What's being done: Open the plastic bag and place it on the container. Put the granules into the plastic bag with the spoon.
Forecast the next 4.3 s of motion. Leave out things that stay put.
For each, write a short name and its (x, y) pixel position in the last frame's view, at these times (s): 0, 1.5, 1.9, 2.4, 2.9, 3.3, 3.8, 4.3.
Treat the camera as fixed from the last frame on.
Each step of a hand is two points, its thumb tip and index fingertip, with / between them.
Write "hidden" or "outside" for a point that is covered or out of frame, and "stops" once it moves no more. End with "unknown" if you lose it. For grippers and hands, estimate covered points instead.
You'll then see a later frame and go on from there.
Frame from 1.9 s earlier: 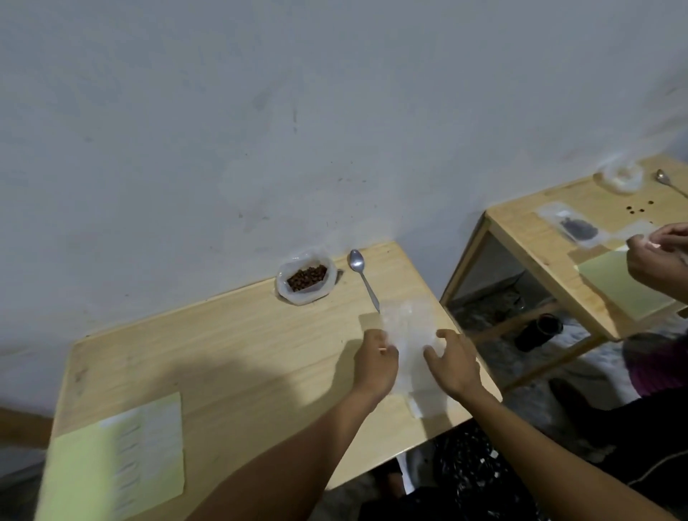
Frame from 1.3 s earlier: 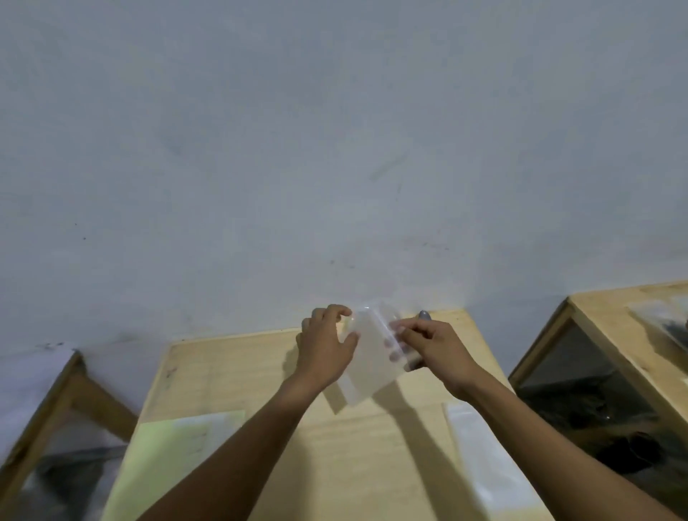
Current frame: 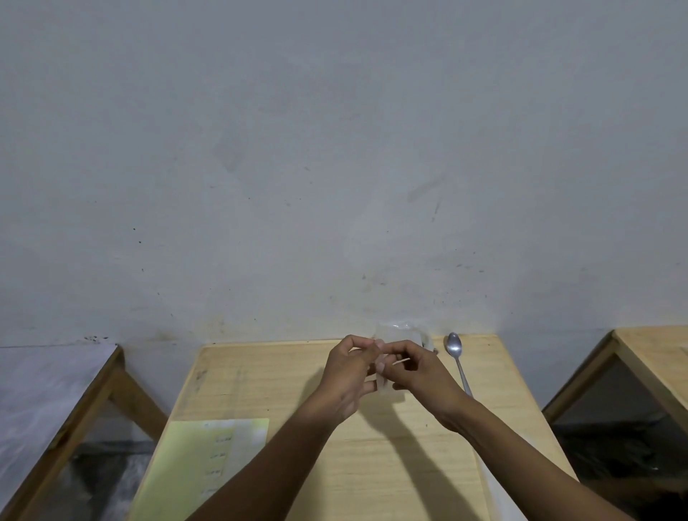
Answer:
clear plastic zip bag: (383, 374) (394, 387) (406, 390) (407, 398) (393, 388) (384, 385) (370, 375) (361, 366)
metal spoon: (459, 362) (459, 362) (459, 362) (459, 362) (467, 344) (466, 344) (453, 318) (432, 324)
left hand: (385, 343)/(377, 346) (378, 392)/(388, 353) (401, 389)/(389, 363) (409, 417)/(394, 376) (401, 405)/(377, 375) (393, 405)/(369, 371) (376, 392)/(356, 355) (366, 384)/(347, 349)
right hand: (378, 366)/(377, 354) (408, 372)/(417, 384) (429, 368)/(431, 378) (436, 387)/(438, 398) (461, 368)/(466, 377) (469, 371)/(468, 375) (470, 331)/(475, 326) (446, 332)/(436, 333)

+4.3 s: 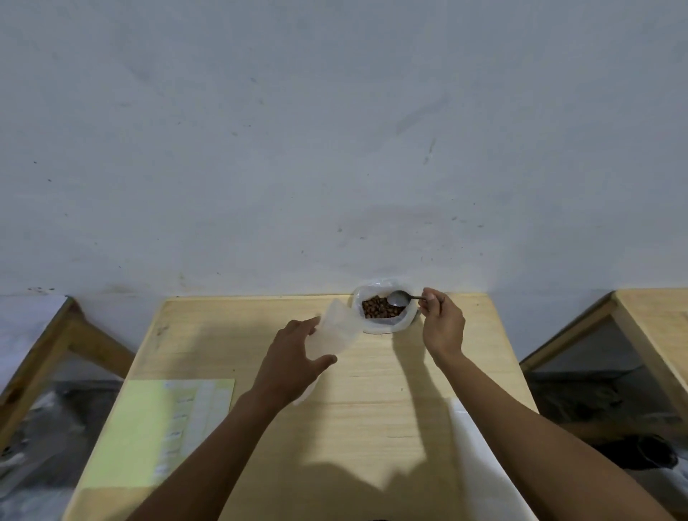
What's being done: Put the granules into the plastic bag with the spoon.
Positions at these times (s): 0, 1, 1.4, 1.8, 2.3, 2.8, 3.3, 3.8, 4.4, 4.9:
clear plastic zip bag: (332, 333) (341, 326) (344, 323) (340, 320) (341, 326) (342, 327) (341, 316) (335, 312) (322, 327) (334, 321)
metal spoon: (412, 299) (408, 305) (393, 309) (391, 301) (403, 302) (398, 322) (392, 305) (387, 300) (388, 354) (385, 353)
left hand: (335, 354)/(317, 313) (340, 351)/(327, 313) (340, 349)/(332, 313) (336, 344)/(327, 309) (336, 346)/(328, 311) (336, 349)/(328, 315) (337, 340)/(329, 303) (330, 337)/(321, 301) (323, 352)/(306, 310) (338, 349)/(318, 300)
right hand: (432, 296)/(420, 295) (442, 308)/(427, 303) (423, 307)/(409, 306) (431, 301)/(417, 296) (425, 306)/(418, 299) (424, 326)/(411, 321) (425, 307)/(412, 304) (429, 302)/(414, 299) (425, 351)/(413, 351) (414, 337)/(421, 339)

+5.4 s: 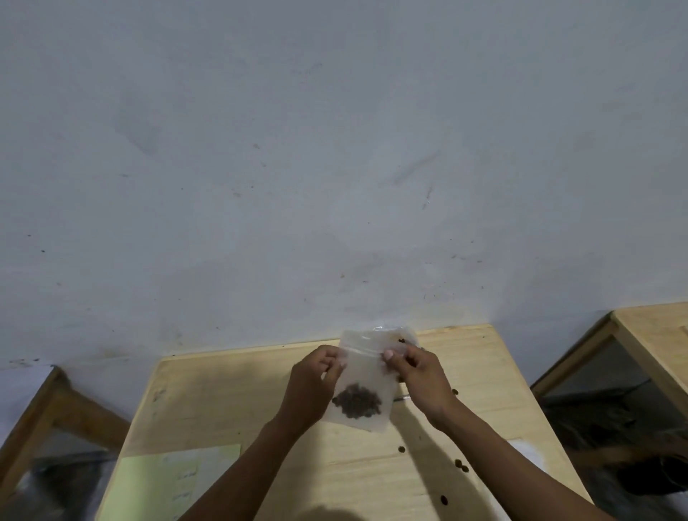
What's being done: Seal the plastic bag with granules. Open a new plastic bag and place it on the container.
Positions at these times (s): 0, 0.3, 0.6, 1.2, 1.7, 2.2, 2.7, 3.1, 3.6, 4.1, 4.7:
clear plastic zip bag: (362, 382) (360, 382) (364, 384) (351, 385) (340, 379) (334, 397) (341, 489) outside stops
clear plastic zip bag: (507, 490) (507, 490) (507, 490) (507, 490) (507, 490) (507, 490) (507, 490) (507, 490) (507, 490) outside (440, 473)
left hand: (342, 363)/(343, 357) (346, 352)/(340, 361) (351, 351)/(348, 351) (339, 353)/(335, 361) (317, 355)/(308, 363) (296, 356)/(298, 356) (319, 503)/(304, 460) outside/(304, 484) (467, 497)/(460, 467) (493, 494)/(473, 452) (368, 378)/(364, 370)
right hand: (387, 352)/(379, 356) (381, 352)/(382, 352) (365, 349)/(366, 342) (353, 354)/(355, 354) (368, 354)/(373, 362) (362, 382)/(357, 376) (374, 483)/(370, 458) outside/(365, 485) (522, 482)/(538, 453) (535, 483)/(544, 466) (435, 376)/(429, 384)

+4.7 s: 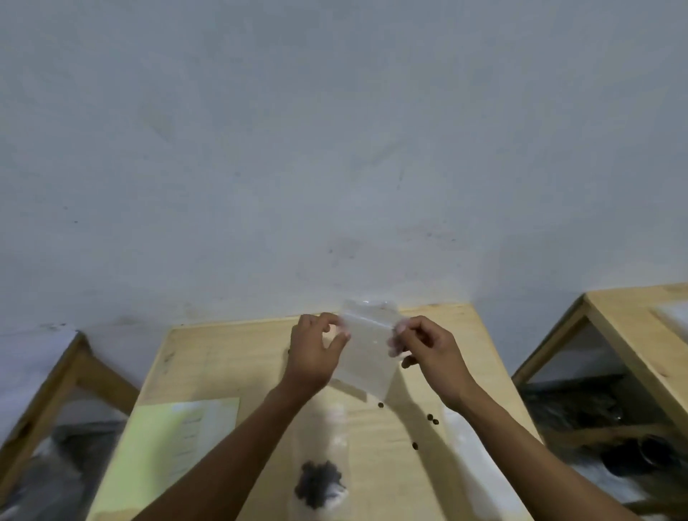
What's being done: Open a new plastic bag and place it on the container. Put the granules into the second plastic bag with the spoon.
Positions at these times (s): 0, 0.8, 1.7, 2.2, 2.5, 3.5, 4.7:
clear plastic zip bag: (368, 348) (342, 364) (351, 367) (357, 363) (358, 360) (320, 343) (350, 352)
metal spoon: (379, 364) (379, 364) (379, 364) hidden hidden (378, 363) (391, 306)
left hand: (347, 331)/(343, 325) (341, 337)/(343, 340) (344, 357)/(350, 363) (347, 371)/(341, 336) (349, 367)/(343, 347) (324, 362)/(309, 328) (354, 368)/(348, 336)
right hand: (402, 328)/(397, 335) (341, 353)/(347, 356) (364, 369)/(367, 374) (379, 356)/(388, 364) (384, 342)/(388, 349) (396, 365)/(388, 356) (416, 305)/(409, 305)

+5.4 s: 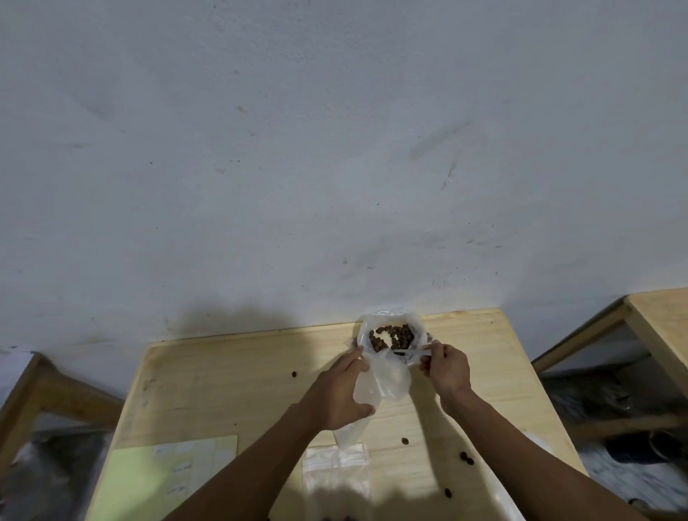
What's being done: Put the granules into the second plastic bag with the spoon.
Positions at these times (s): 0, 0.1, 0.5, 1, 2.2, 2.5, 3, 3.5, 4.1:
clear plastic zip bag: (373, 389) (372, 386) (356, 368) (355, 368) (369, 378) (356, 364) (346, 371) (330, 394) (363, 417)
metal spoon: (412, 351) (414, 347) (419, 332) (412, 325) (421, 342) (417, 328) (422, 328) (431, 413) (446, 454)
left hand: (375, 405)/(366, 361) (372, 403)/(363, 359) (357, 382)/(342, 342) (358, 383)/(342, 349) (370, 394)/(360, 354) (363, 376)/(346, 339) (360, 383)/(340, 349) (342, 417)/(315, 371) (381, 443)/(347, 386)
right hand: (437, 344)/(420, 358) (448, 339)/(431, 352) (464, 315)/(445, 329) (452, 316)/(438, 320) (466, 337)/(446, 345) (464, 307)/(445, 320) (472, 303)/(458, 313) (479, 393)/(466, 406) (426, 412)/(422, 397)

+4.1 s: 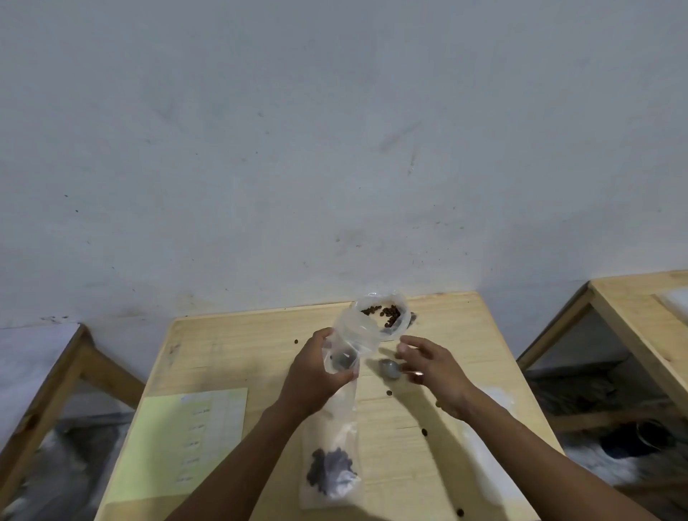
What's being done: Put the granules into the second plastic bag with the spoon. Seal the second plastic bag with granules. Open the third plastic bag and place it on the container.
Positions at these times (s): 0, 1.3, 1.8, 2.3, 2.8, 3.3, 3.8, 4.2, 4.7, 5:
clear plastic zip bag: (348, 350) (361, 368) (342, 369) (334, 393) (332, 437) (331, 442) stops
clear plastic zip bag: (495, 451) (495, 451) (495, 451) (495, 451) (495, 451) (495, 451) (495, 451) (483, 433) (431, 380) (377, 368)
left hand: (361, 370)/(337, 331) (345, 338)/(347, 342) (318, 341)/(319, 349) (301, 355)/(305, 359) (314, 448)/(309, 435) (314, 441)/(297, 416) (450, 438)/(440, 427) (481, 444)/(457, 421) (413, 367)/(407, 358) (369, 343)/(374, 346)
right hand: (399, 349)/(398, 343) (353, 335)/(356, 337) (361, 345)/(369, 351) (354, 390)/(350, 389) (351, 435)/(354, 425) (366, 437)/(362, 431) (502, 430)/(513, 407) (509, 439)/(523, 419) (445, 382)/(431, 360) (402, 405)/(373, 348)

